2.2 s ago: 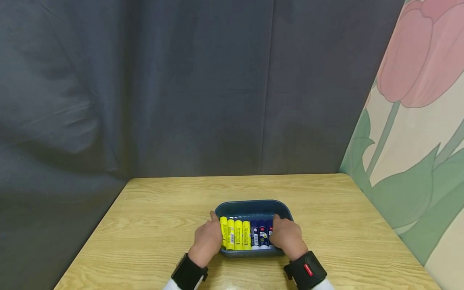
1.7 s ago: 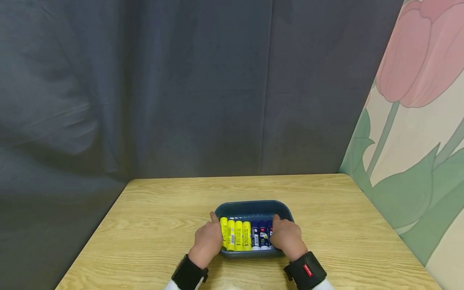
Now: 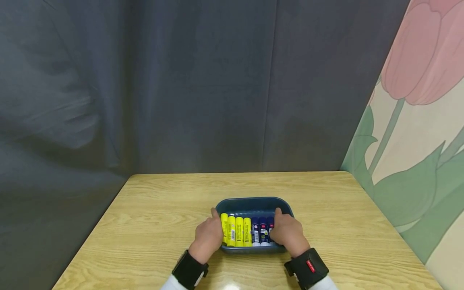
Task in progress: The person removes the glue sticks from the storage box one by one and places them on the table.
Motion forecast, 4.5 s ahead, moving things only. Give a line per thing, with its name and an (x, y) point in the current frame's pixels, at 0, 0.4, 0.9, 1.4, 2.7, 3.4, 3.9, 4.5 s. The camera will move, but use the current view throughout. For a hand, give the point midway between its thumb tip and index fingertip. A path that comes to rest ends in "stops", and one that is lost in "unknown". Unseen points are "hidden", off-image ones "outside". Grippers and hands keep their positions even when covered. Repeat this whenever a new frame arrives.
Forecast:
navy glue stick with white base: hidden hidden hidden (278, 220) (303, 212) (305, 222) stops
right hand: (282, 222) (282, 221) (281, 218) (280, 216) (303, 203) (306, 212) stops

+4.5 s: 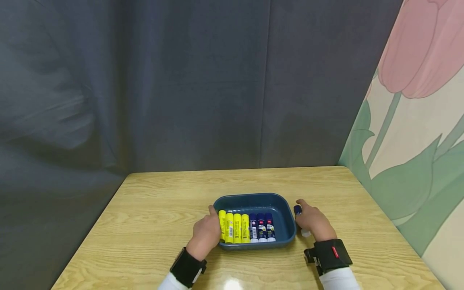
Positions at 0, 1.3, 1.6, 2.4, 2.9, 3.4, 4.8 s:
right hand: (304, 210) (305, 205) (303, 202) (287, 203) (277, 212) (275, 218) (273, 218)

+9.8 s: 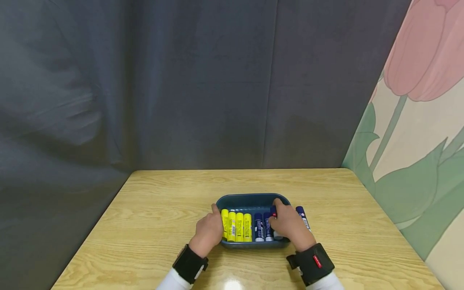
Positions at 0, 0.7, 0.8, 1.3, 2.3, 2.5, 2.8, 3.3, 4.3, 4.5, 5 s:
navy glue stick with white base: (276, 221) (288, 214) (292, 212) (311, 211) (314, 220) (313, 219) (312, 219) (310, 219) (311, 221) (311, 221) hidden
right hand: (277, 211) (289, 202) (294, 200) (314, 201) (317, 210) (317, 209) (318, 208) (318, 208) (314, 200) (309, 196) (290, 197)

